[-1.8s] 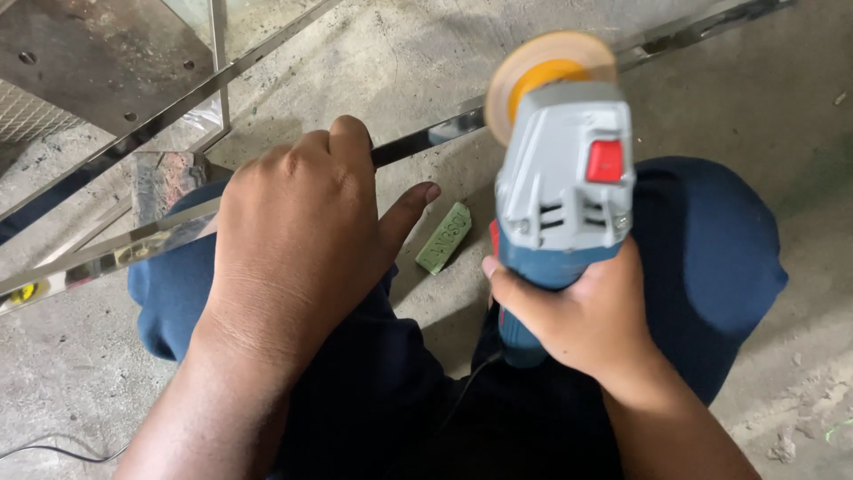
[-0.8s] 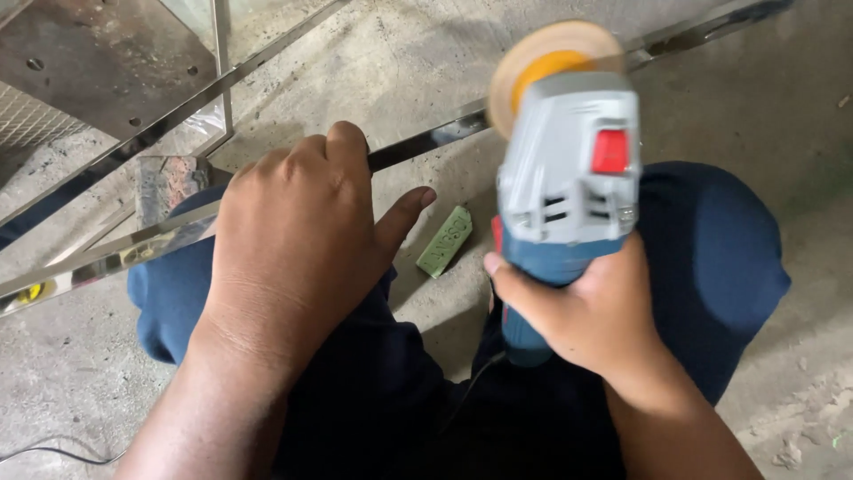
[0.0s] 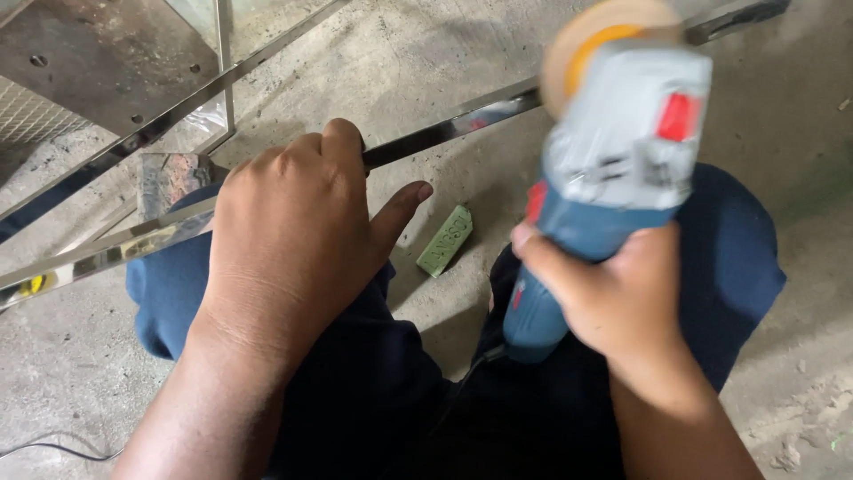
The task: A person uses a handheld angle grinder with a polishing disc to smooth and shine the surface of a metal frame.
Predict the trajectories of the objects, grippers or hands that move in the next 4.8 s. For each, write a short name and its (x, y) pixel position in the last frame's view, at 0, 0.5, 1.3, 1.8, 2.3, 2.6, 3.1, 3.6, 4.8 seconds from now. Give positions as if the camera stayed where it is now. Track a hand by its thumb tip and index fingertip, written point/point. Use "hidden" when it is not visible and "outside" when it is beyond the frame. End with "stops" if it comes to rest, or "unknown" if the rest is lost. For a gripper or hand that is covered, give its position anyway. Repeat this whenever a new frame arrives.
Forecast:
blue and gray angle grinder: (606, 187) (556, 207) (667, 175) (642, 189) (700, 173) (730, 168) (787, 146) (712, 158) (712, 156)
left hand: (429, 192)/(335, 187) (433, 191)/(338, 189) (423, 183)/(333, 192) (416, 184)/(334, 186) (412, 187)/(330, 191) (399, 186)/(318, 200) (383, 187)/(306, 212) (382, 183)/(310, 211) (384, 177)/(310, 201)
right hand: (521, 227)/(545, 206) (489, 257)/(512, 242) (571, 203)/(596, 202) (547, 230)/(565, 223) (606, 193)/(625, 199) (628, 202)/(654, 192) (668, 197)/(704, 169) (619, 199)/(643, 193) (614, 184)/(644, 167)

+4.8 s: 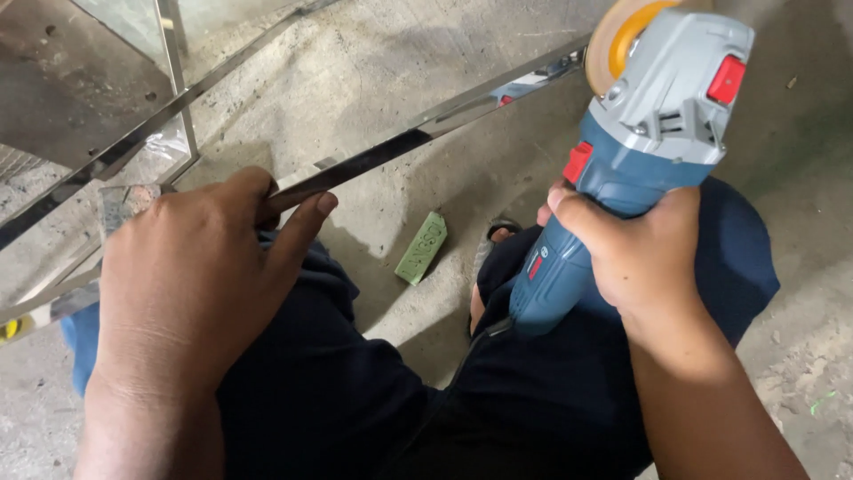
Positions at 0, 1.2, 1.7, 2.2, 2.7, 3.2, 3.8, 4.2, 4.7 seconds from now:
blue and gray angle grinder: (640, 160) (609, 177) (623, 172) (599, 182) (620, 174) (575, 197) (603, 176) (586, 185) (596, 175)
left hand: (326, 205)/(253, 235) (327, 206)/(257, 240) (330, 205)/(258, 237) (331, 205)/(260, 236) (333, 203)/(263, 238) (332, 201)/(257, 237) (334, 203)/(255, 239) (339, 201)/(262, 235) (342, 198)/(261, 235)
right hand: (554, 192)/(579, 174) (533, 217)/(551, 214) (541, 209)/(567, 196) (525, 224)/(546, 200) (539, 209)/(565, 200) (508, 239)/(526, 222) (521, 221)/(546, 211) (509, 236)/(528, 218) (514, 220)/(541, 202)

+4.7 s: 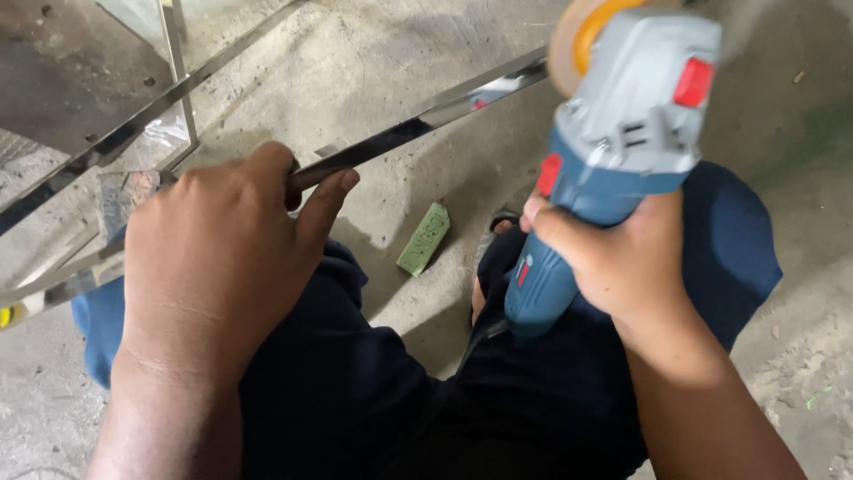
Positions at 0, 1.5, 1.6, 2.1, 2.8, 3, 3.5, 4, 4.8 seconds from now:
blue and gray angle grinder: (613, 160) (621, 170) (607, 176) (667, 159) (668, 133) (604, 157) (607, 156) (614, 151) (626, 168)
shiny metal frame: (359, 153) (359, 154) (361, 155) (361, 154) (364, 149) (369, 145) (367, 150) (367, 148) (376, 152)
right hand: (527, 206)/(556, 187) (537, 211)/(564, 203) (528, 224)/(543, 214) (579, 195)/(601, 181) (571, 188)/(590, 181) (528, 213)/(538, 188) (524, 216)/(546, 183) (533, 208)/(559, 174) (544, 205)/(563, 192)

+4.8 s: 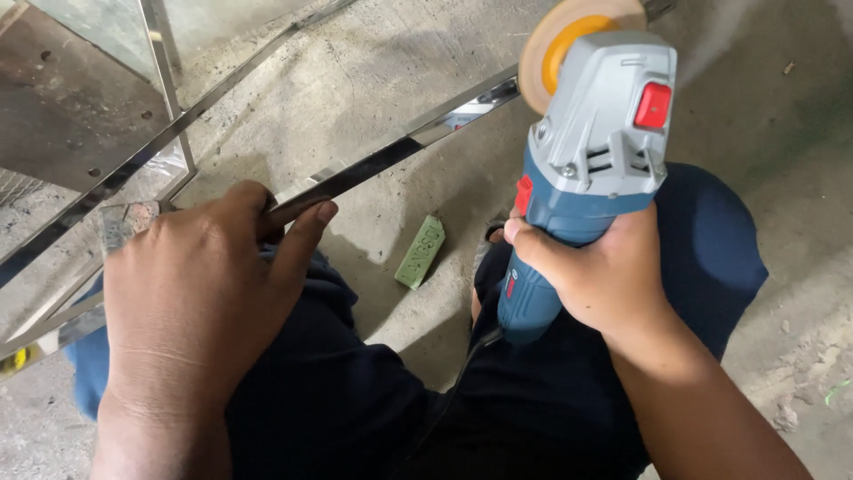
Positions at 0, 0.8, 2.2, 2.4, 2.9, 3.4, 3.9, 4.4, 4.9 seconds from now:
blue and gray angle grinder: (586, 180) (571, 198) (571, 190) (528, 203) (640, 183) (632, 190) (596, 184) (571, 192) (559, 202)
shiny metal frame: (346, 179) (344, 179) (348, 184) (349, 183) (317, 196) (330, 183) (352, 168) (364, 176) (370, 174)
left hand: (328, 213)/(254, 252) (335, 211)/(259, 254) (356, 213)/(275, 242) (361, 215)/(280, 242) (284, 246)/(247, 215) (316, 211)/(260, 223) (360, 184)/(296, 214) (374, 187)/(293, 227) (372, 190)/(293, 226)
right hand: (511, 220)/(529, 207) (500, 238)/(523, 208) (494, 241)/(515, 216) (463, 264)/(481, 248) (569, 245)/(573, 199) (568, 261)/(554, 177) (518, 240)/(539, 211) (497, 238)/(513, 231) (491, 248)/(508, 229)

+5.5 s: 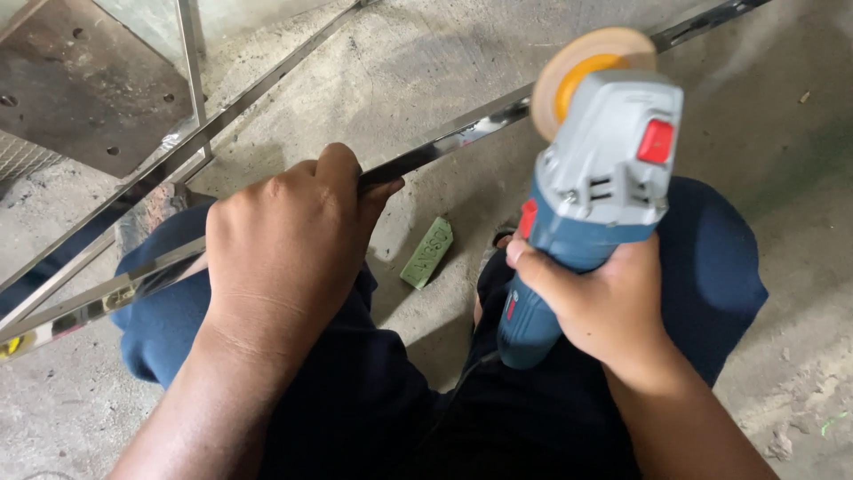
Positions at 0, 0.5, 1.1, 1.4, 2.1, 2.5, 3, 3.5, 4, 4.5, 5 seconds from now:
blue and gray angle grinder: (594, 205) (560, 220) (603, 208) (584, 212) (561, 214) (580, 210) (557, 221) (546, 226) (581, 215) (561, 224) (572, 217)
right hand: (514, 243)/(533, 229) (494, 264)/(507, 251) (523, 243)/(544, 237) (509, 253)/(530, 230) (492, 264)/(516, 235) (506, 251)/(526, 225) (494, 268)/(518, 241) (488, 272)/(507, 256) (506, 255)/(526, 232) (494, 264)/(510, 260) (501, 261)/(516, 242)

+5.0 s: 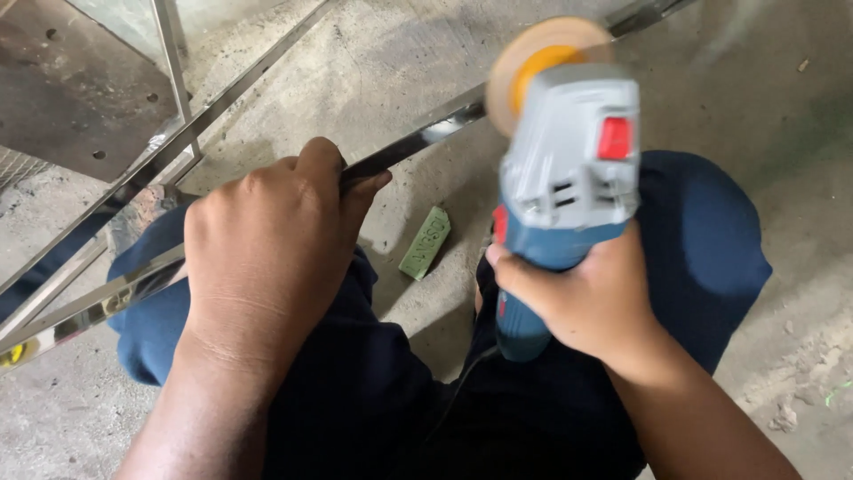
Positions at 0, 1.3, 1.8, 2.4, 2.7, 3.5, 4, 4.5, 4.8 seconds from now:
blue and gray angle grinder: (566, 200) (647, 171) (574, 192) (568, 193) (567, 193) (551, 199) (545, 203) (525, 216) (534, 209)
shiny metal frame: (381, 159) (380, 158) (387, 157) (392, 153) stops
left hand: (390, 178)/(309, 208) (390, 180)/(309, 210) (393, 180)/(311, 209) (398, 172)/(318, 205) (404, 169)/(318, 197) (401, 165)/(325, 196) (489, 282)/(328, 211) (490, 279)/(327, 215) (489, 278)/(327, 207)
right hand: (495, 249)/(509, 229) (552, 212)/(579, 194) (501, 243)/(521, 222) (492, 241)/(512, 219) (495, 241)/(514, 213) (480, 253)/(491, 231) (473, 258)/(483, 224) (475, 264)/(479, 241) (471, 264)/(482, 242)

